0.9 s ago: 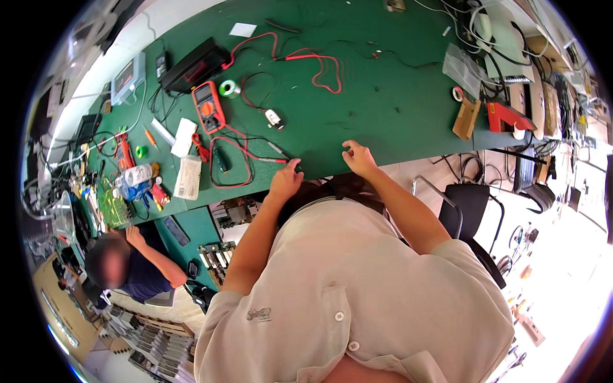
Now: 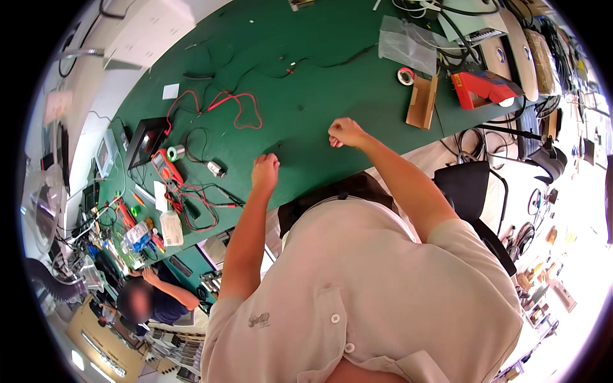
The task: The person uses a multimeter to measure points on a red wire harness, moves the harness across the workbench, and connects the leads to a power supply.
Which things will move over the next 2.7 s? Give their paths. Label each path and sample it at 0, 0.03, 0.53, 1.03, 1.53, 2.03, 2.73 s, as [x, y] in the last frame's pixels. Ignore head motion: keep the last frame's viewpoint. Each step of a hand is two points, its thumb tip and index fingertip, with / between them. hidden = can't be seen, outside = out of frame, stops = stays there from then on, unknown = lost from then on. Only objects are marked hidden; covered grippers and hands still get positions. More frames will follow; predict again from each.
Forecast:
tiny dark component: [275, 156] [276, 157] [330, 153] [326, 151] [316, 160] hidden hidden
left hand: [278, 162]/[275, 160] [278, 162]/[275, 161] [327, 155]/[323, 154] [331, 156]/[328, 152] [324, 163]/[321, 158] [309, 172]/[310, 171] [346, 155]/[344, 154]
right hand: [331, 129]/[333, 130] [332, 131]/[334, 134] [334, 145]/[332, 155] [328, 142]/[320, 154] [317, 153]/[315, 161] [356, 155]/[353, 156] [465, 111]/[456, 121]

